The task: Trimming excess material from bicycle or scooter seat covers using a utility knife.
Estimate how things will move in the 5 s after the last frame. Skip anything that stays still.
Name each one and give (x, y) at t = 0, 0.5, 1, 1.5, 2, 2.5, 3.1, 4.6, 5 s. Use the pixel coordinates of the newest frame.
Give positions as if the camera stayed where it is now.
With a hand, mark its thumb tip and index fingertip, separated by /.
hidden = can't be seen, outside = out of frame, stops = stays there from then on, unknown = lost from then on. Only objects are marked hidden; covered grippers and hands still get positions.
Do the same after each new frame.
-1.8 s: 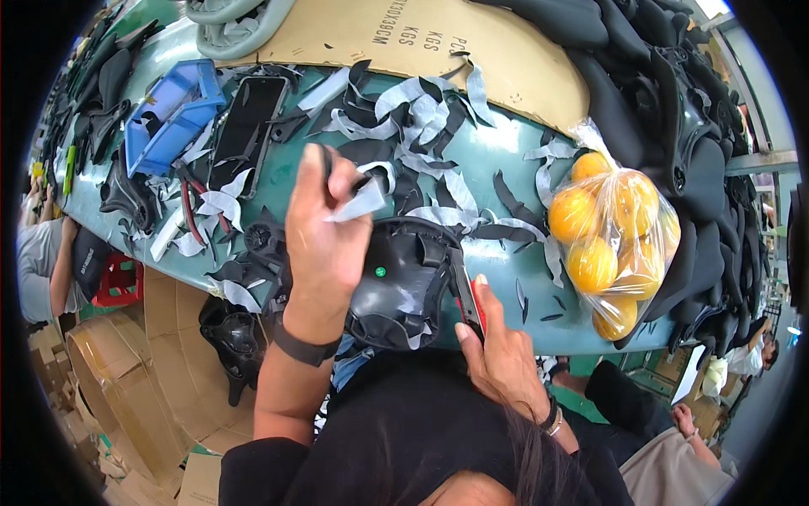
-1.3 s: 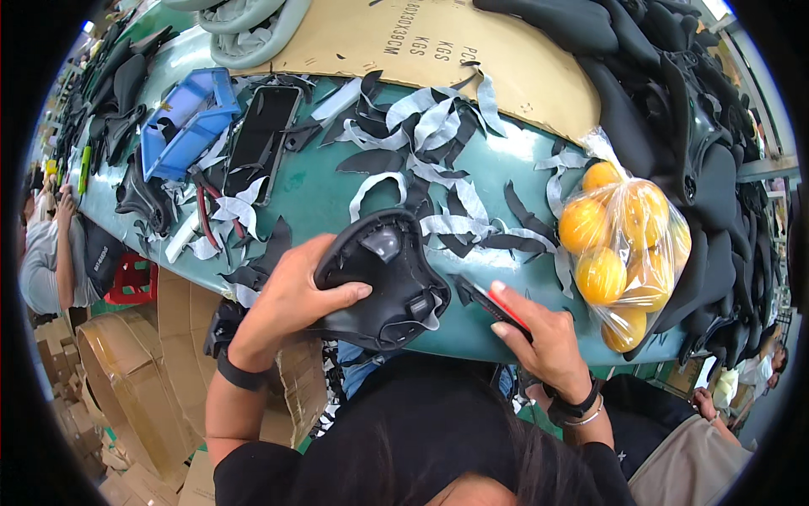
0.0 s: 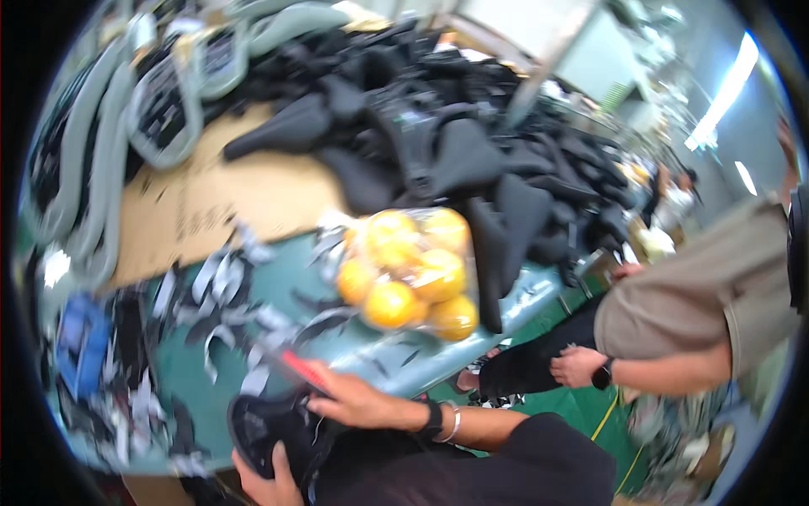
red utility knife: (297, 368) (300, 377) (218, 333) (275, 353) (303, 382) (312, 385) (351, 391) (320, 331) (329, 332)
black bicycle saddle: (281, 436) (282, 427) (224, 410) (299, 424) (298, 416) (295, 415) (296, 402) hidden hidden
pile of grey and black trimmings: (227, 304) (227, 304) (227, 304) (227, 304) (227, 304) (227, 304) (227, 304) (229, 301) (313, 434)
left hand: (279, 444)/(243, 434) (251, 429)/(222, 423) (245, 425)/(248, 413) (286, 400)/(271, 377) (304, 415)/(290, 395) (296, 416)/(287, 404) (285, 403)/(273, 415) (248, 308)/(227, 278) (262, 255)/(265, 229)
right hand: (312, 407)/(300, 360) (314, 407)/(295, 368) (245, 377)/(224, 335) (288, 390)/(275, 357) (344, 393)/(287, 367) (353, 398)/(296, 367) (389, 413)/(338, 385) (314, 357)/(313, 336) (323, 359)/(320, 336)

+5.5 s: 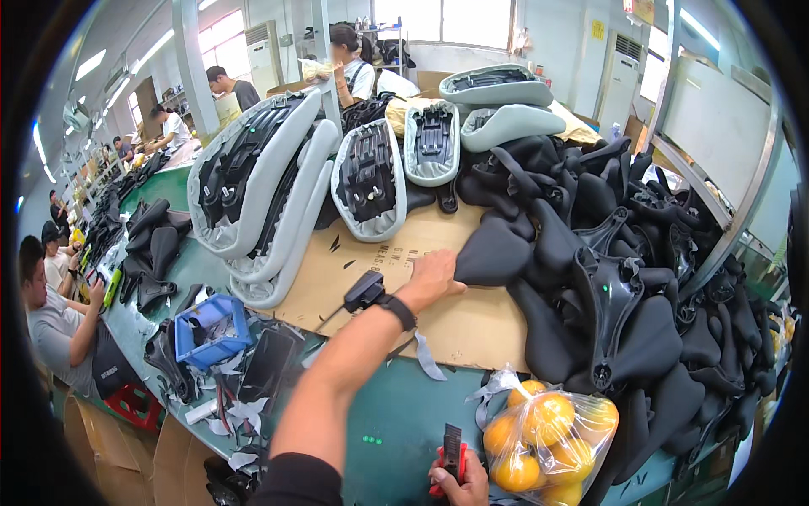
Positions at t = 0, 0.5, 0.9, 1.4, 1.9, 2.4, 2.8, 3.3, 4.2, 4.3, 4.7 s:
red utility knife: (451, 458) (442, 473) (417, 490) outside outside (449, 494) (461, 475) (425, 488) (426, 504) (423, 482) (418, 477)
black bicycle saddle: (487, 256) (354, 451) (357, 467) (360, 466) (359, 467) (372, 461) (345, 494) (332, 480) (323, 478) (325, 473) (333, 471)
left hand: (461, 291)/(454, 254) (386, 479)/(405, 477) (366, 505)/(357, 480) (364, 501)/(360, 474) (358, 497)/(353, 471) (329, 474)/(304, 462) (333, 481)/(346, 453) (375, 490)/(367, 492) (361, 480)/(370, 484) (384, 456)/(389, 461) (380, 423)/(365, 421)
right hand: (433, 467)/(440, 455) (432, 491)/(446, 464) outside/(417, 474) outside outside/(406, 504) outside/(453, 475) (441, 492)/(459, 464) outside/(422, 477) outside/(425, 494) (439, 503)/(424, 470) (420, 494)/(428, 460)

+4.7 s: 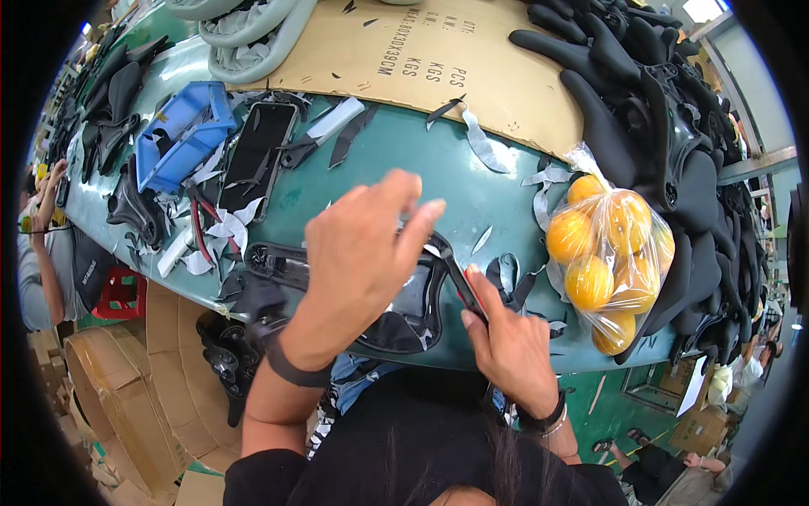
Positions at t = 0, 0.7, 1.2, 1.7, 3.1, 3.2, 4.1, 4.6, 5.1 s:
red utility knife: (468, 293) (464, 333) (452, 339) (454, 343) (483, 264) (483, 272) (406, 224) (445, 269) (466, 303)
black bicycle saddle: (379, 293) (369, 288) (373, 262) (361, 311) (414, 324) (415, 324) (384, 231) (376, 269) hidden
left hand: (439, 205)/(412, 206) (333, 177)/(349, 181) (408, 193)/(392, 192) (352, 314)/(334, 286) (417, 268)/(409, 262) (416, 269)/(409, 266) (350, 277)/(351, 301) (324, 320)/(318, 296) (256, 347)/(281, 326)
right hand: (470, 319)/(481, 268) (472, 363)/(470, 312) (456, 363)/(464, 313) (447, 366)/(459, 317) (463, 292)/(468, 227) (476, 303)/(477, 239) (433, 260)/(416, 211) (422, 303)/(427, 261) (439, 328)/(446, 287)

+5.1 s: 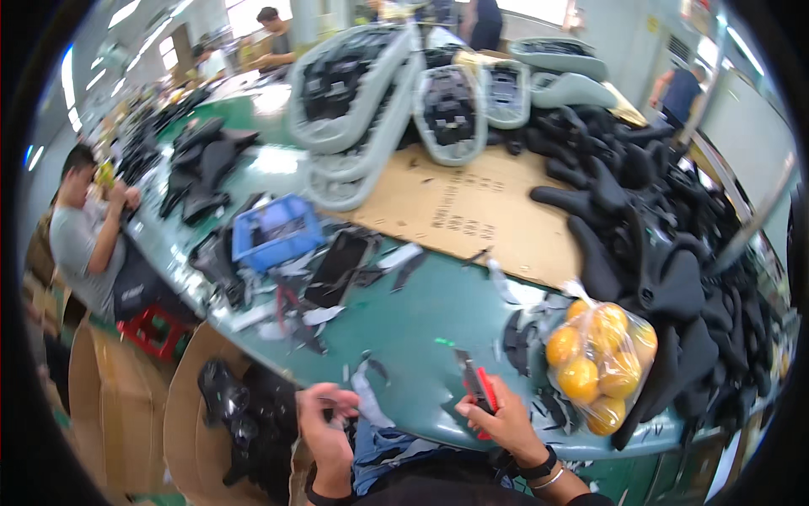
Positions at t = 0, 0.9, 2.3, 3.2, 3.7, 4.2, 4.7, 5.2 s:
red utility knife: (480, 392) (490, 400) (516, 415) (489, 423) (501, 423) (500, 423) (457, 414) (469, 404)
black bicycle saddle: (594, 263) (576, 258) (433, 362) (431, 369) (432, 367) (420, 359) (428, 382) (403, 370)
left hand: (314, 397)/(336, 390) (534, 260)/(544, 232) (438, 407)/(430, 381) (448, 397)/(433, 376) (445, 391)/(436, 381) (444, 365)/(442, 358) (418, 385)/(385, 356) (423, 378)/(409, 379)
right hand: (459, 408)/(467, 382) (472, 411)/(483, 398) (512, 438)/(519, 398) (487, 444)/(482, 406) (513, 439)/(477, 413) (528, 441)/(502, 416) (451, 438)/(460, 404) (463, 418)/(472, 393)

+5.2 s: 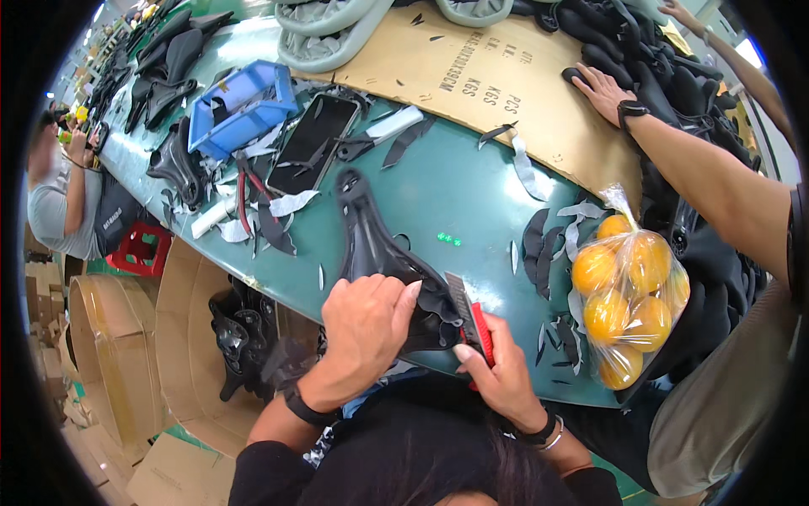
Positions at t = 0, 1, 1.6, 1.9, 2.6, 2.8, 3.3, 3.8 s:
red utility knife: (473, 326) (471, 360) (464, 346) (464, 346) (469, 333) (465, 350) (515, 330) (424, 306)
black bicycle saddle: (392, 278) (386, 278) (373, 325) (373, 326) (372, 312) (380, 321) (392, 342) (362, 306)
black strip of seat cover: hidden (434, 318) (398, 279) (344, 150) (368, 149) stops
left hand: (417, 290)/(400, 290) (415, 297)/(410, 297) (368, 209)/(383, 225) (361, 214)/(354, 187) (368, 309)/(360, 275) (370, 319)/(358, 295) (380, 350)/(353, 322) (340, 312)/(347, 289)
right hand: (464, 345)/(476, 310) (473, 384)/(481, 344) (465, 377)/(474, 329) (461, 371)/(478, 332) (476, 355)/(471, 316) (461, 374)/(473, 330) (482, 358)/(515, 308) (402, 351)/(412, 289)

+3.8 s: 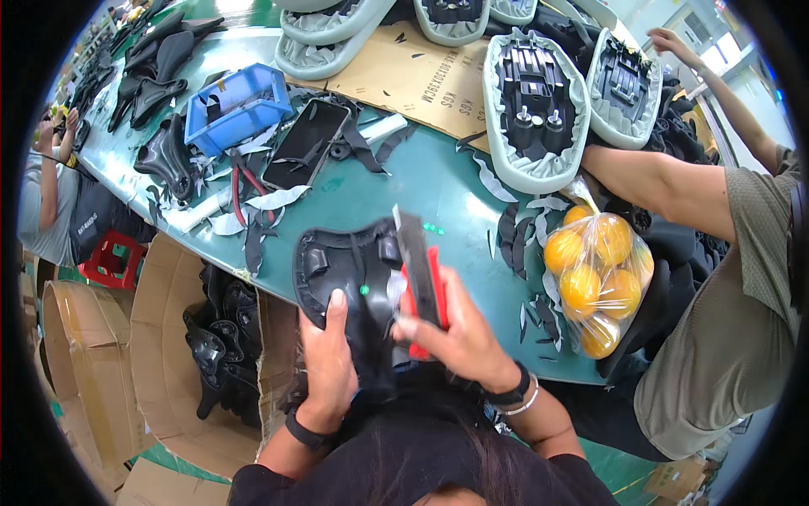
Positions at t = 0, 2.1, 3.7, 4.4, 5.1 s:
red utility knife: (422, 281) (408, 271) (449, 272) (443, 239) (450, 240)
black bicycle saddle: (358, 291) (202, 337) hidden hidden hidden
left hand: (339, 296)/(342, 278) (200, 332)/(219, 313) (349, 264)/(348, 263) (138, 399)/(122, 307) unknown
right hand: (405, 324)/(409, 268) (388, 300)/(397, 263) (437, 287)/(449, 257) (432, 252)/(443, 238) (435, 253)/(447, 240)

